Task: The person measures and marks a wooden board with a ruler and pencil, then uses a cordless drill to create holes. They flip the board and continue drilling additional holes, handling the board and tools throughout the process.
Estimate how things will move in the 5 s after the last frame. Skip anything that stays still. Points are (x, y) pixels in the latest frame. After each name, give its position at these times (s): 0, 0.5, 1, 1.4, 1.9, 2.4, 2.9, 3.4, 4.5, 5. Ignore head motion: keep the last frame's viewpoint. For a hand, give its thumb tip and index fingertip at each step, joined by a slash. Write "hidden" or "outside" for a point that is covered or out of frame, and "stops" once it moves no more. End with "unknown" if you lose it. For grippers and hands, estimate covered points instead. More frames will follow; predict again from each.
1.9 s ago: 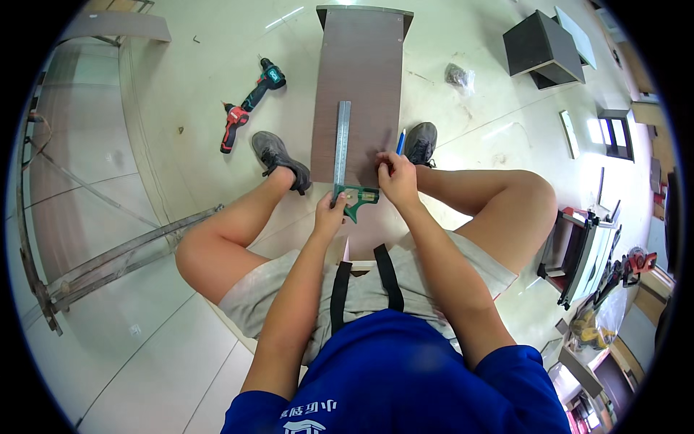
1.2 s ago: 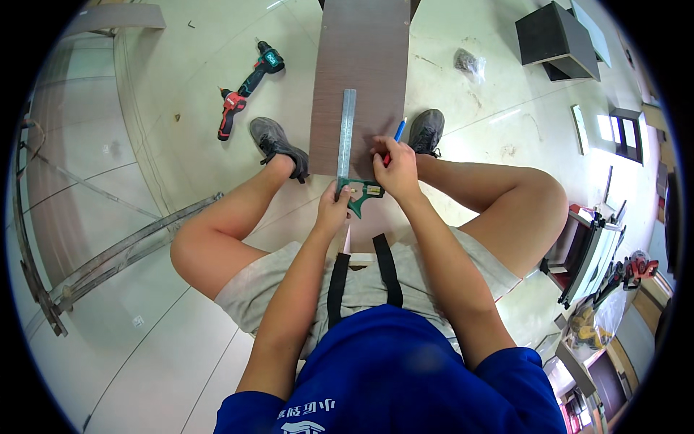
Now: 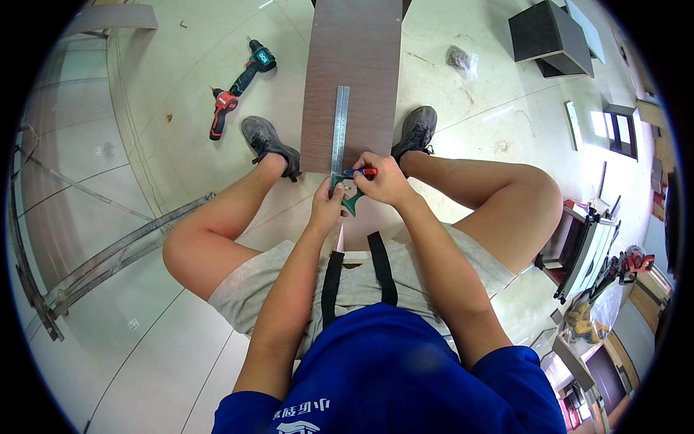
red and blue pencil: (361, 171) (361, 171) (362, 170) (361, 171) (362, 171) (362, 170) (363, 170) (364, 159) (367, 119) (359, 132)
right hand: (358, 176)/(360, 170) (358, 177)/(360, 171) (358, 176)/(360, 171) (359, 175)/(362, 169) (359, 175)/(361, 170) (360, 176)/(360, 170) (359, 176)/(360, 172) (357, 162)/(360, 159) (361, 123)/(362, 123) (353, 138)/(355, 139)

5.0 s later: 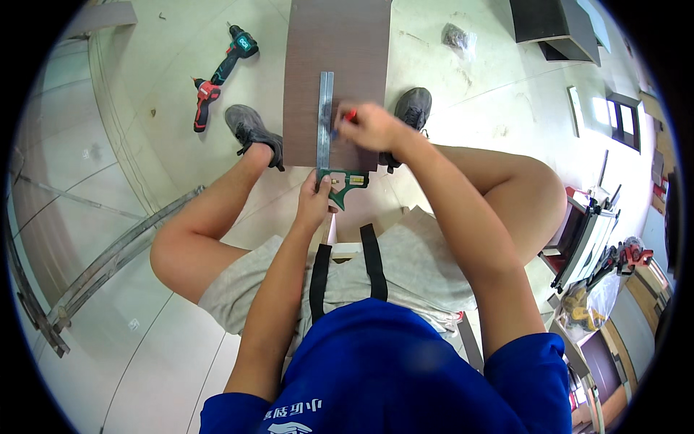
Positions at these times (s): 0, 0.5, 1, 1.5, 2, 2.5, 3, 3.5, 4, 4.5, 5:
combination square with steel ruler and green head: (324, 131) (325, 131) (322, 130) (307, 129) (271, 236) (288, 196) (277, 168) (301, 134) (256, 143) (283, 153) (287, 159)
red and blue pencil: (346, 120) (340, 126) (337, 123) (444, 37) (432, 136) (345, 232) (331, 202) (402, 122) (326, 169) (347, 136) (358, 113)
left hand: (329, 177)/(333, 175) (330, 177)/(334, 174) (328, 176)/(331, 173) (304, 175)/(309, 174) (214, 270)/(225, 249) (140, 153)/(166, 132) (216, 180)/(227, 169) (260, 158)/(261, 156) (236, 149)/(247, 145) (281, 160)/(281, 159) (286, 167)/(286, 165)
right hand: (339, 127)/(342, 128) (336, 136)/(340, 134) (334, 140)/(334, 136) (423, 35)/(405, 18) (420, 176)/(391, 132) (333, 250)/(333, 255) (316, 213)/(317, 220) (372, 134)/(376, 125) (305, 194)/(306, 185) (326, 160)/(325, 155) (340, 131)/(337, 127)

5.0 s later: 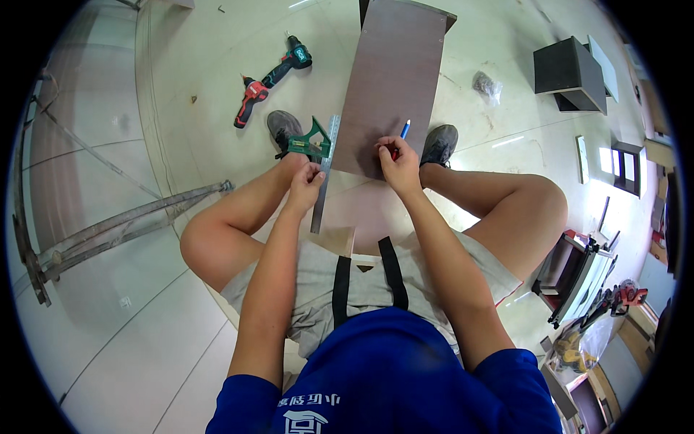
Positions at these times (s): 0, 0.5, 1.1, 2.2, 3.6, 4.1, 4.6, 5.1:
combination square with steel ruler and green head: (325, 167) (325, 161) (285, 155) (323, 150) (343, 109) stops
red and blue pencil: (402, 135) (398, 136) (381, 134) (378, 101) (402, 113) (400, 117) (381, 136) (356, 149)
left hand: (323, 175)/(324, 173) (323, 167)/(324, 163) (282, 171)/(286, 146) (325, 158)/(325, 160) (330, 162)/(332, 163) stops
right hand: (384, 147)/(382, 144) (378, 149)/(376, 145) (367, 152)/(358, 145) (358, 103)/(361, 109) (384, 124)/(380, 123) (381, 130)/(381, 127) (368, 139)/(368, 125) (351, 146)/(357, 145)

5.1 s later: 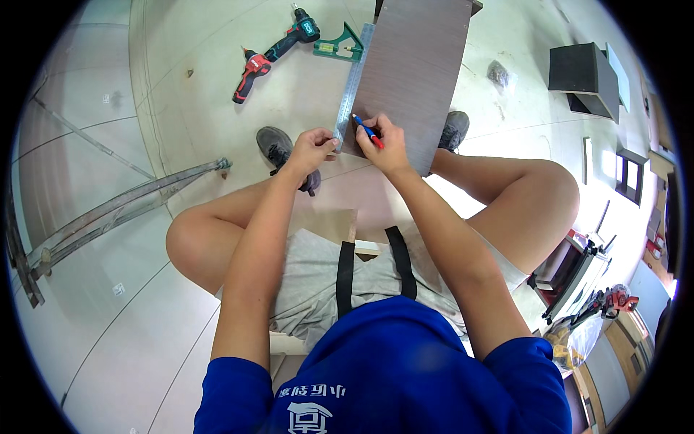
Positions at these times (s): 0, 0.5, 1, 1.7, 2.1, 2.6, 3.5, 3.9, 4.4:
combination square with steel ruler and green head: (352, 85) (353, 84) (352, 85) (352, 84) (351, 84) (351, 84) (351, 84) (335, 82) (307, 127)
red and blue pencil: (368, 131) (367, 133) (367, 133) (367, 133) (368, 133) (367, 133) (369, 132) (432, 113) (391, 169)
left hand: (338, 140)/(337, 142) (338, 141)/(337, 142) (337, 142)/(338, 143) (337, 141)/(337, 143) (337, 142)/(337, 143) (337, 142)/(337, 143) (337, 141)/(337, 142) (325, 140)/(325, 139) (397, 196)/(398, 187)
right hand: (362, 128)/(368, 127) (360, 131)/(366, 129) (360, 131)/(367, 129) (360, 131)/(367, 130) (360, 130)/(367, 130) (361, 131)/(367, 130) (360, 130)/(368, 130) (422, 91)/(415, 86) (368, 177)/(368, 178)

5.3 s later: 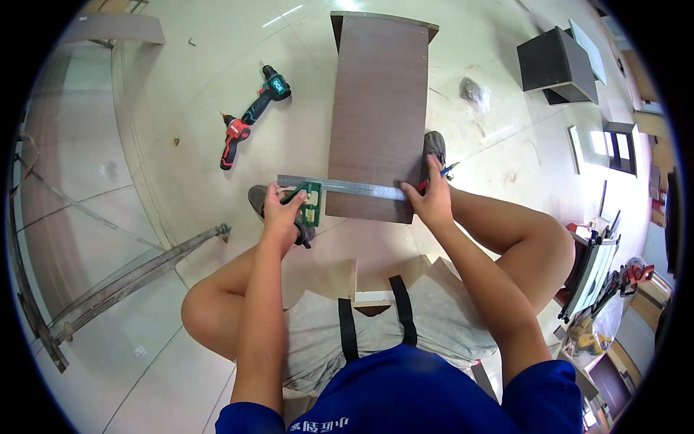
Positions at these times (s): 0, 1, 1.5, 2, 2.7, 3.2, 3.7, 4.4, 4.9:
red and blue pencil: (442, 174) (428, 192) (429, 191) (439, 177) (352, 179) (359, 174) (346, 170) (424, 171) (345, 168)
left hand: (304, 192)/(292, 186) (319, 205)/(321, 207) (321, 204)/(323, 206) stops
right hand: (406, 182)/(427, 159) (404, 200)/(407, 192) (405, 198)/(406, 194) (418, 184)/(425, 173) (343, 182)/(346, 179) (350, 180)/(354, 179) (336, 178)/(342, 179) (412, 182)/(418, 184) (338, 176)/(342, 175)

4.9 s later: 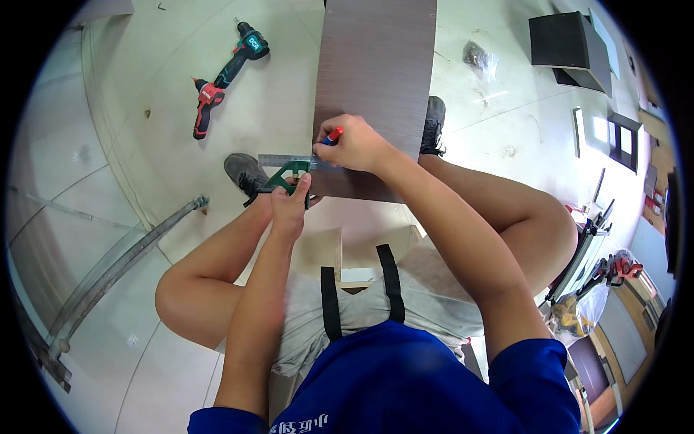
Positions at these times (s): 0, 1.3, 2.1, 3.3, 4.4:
combination square with steel ruler and green head: (323, 164) (335, 165) (332, 164) (337, 164) (341, 164)
red and blue pencil: (330, 138) (425, 149) (345, 137) (422, 153) (435, 141)
right hand: (321, 147)/(325, 146) (410, 159)/(415, 163) (332, 148)/(338, 150) (410, 161)/(414, 159) (425, 156)/(430, 156)

